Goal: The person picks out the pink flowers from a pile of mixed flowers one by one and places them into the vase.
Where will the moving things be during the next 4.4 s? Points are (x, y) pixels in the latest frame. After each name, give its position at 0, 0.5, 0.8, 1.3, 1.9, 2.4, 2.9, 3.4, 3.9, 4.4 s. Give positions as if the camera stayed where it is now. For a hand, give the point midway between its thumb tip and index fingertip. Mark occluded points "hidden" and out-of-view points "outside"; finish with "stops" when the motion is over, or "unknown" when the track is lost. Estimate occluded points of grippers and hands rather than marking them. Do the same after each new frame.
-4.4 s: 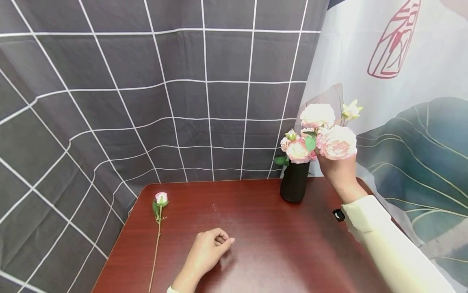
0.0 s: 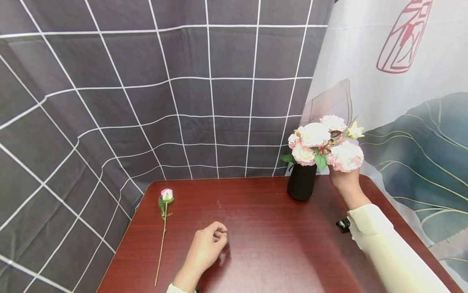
single long-stemmed pink rose: (166, 203) (166, 203) (166, 203) (166, 203) (166, 203) (152, 209) (188, 192) (239, 178) (262, 181) (265, 180)
left hand: (228, 236) (228, 238) (225, 238) (178, 234) (163, 251) (162, 253) (177, 247) (231, 233) (244, 234) (249, 230)

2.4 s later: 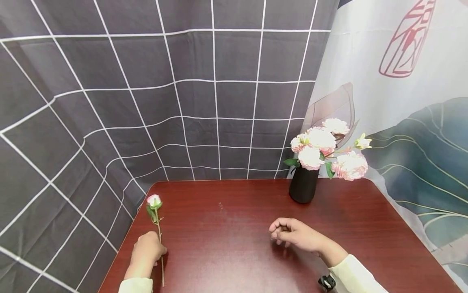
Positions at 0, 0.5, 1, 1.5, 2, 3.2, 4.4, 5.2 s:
single long-stemmed pink rose: (155, 209) (191, 193) (241, 180) (265, 183) (268, 182) (289, 111) (280, 119) (287, 124)
left hand: (163, 253) (178, 247) (232, 235) (245, 236) (251, 231) (241, 230) (237, 229) (236, 227)
right hand: (275, 236) (271, 236) (257, 208) (263, 197) (265, 197) (298, 120) (291, 125) (298, 132)

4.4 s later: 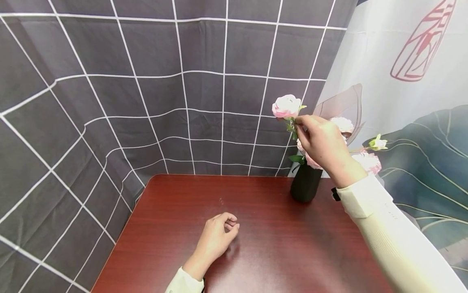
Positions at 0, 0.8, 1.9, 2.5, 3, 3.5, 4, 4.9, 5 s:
single long-stemmed pink rose: (290, 117) (296, 123) (303, 139) (305, 138) (303, 142) (307, 136) stops
right hand: (302, 124) (308, 132) (319, 145) (318, 144) (317, 149) (310, 171) (320, 163) (323, 157) (324, 158)

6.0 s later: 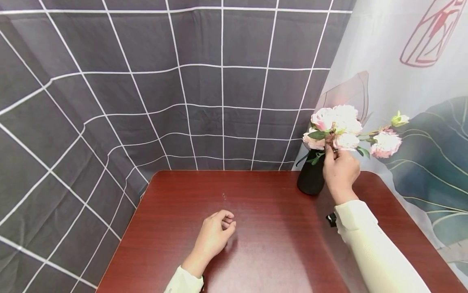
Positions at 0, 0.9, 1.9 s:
single long-stemmed pink rose: (323, 126) (328, 131) (342, 124)
right hand: (334, 152) (332, 147) (342, 138)

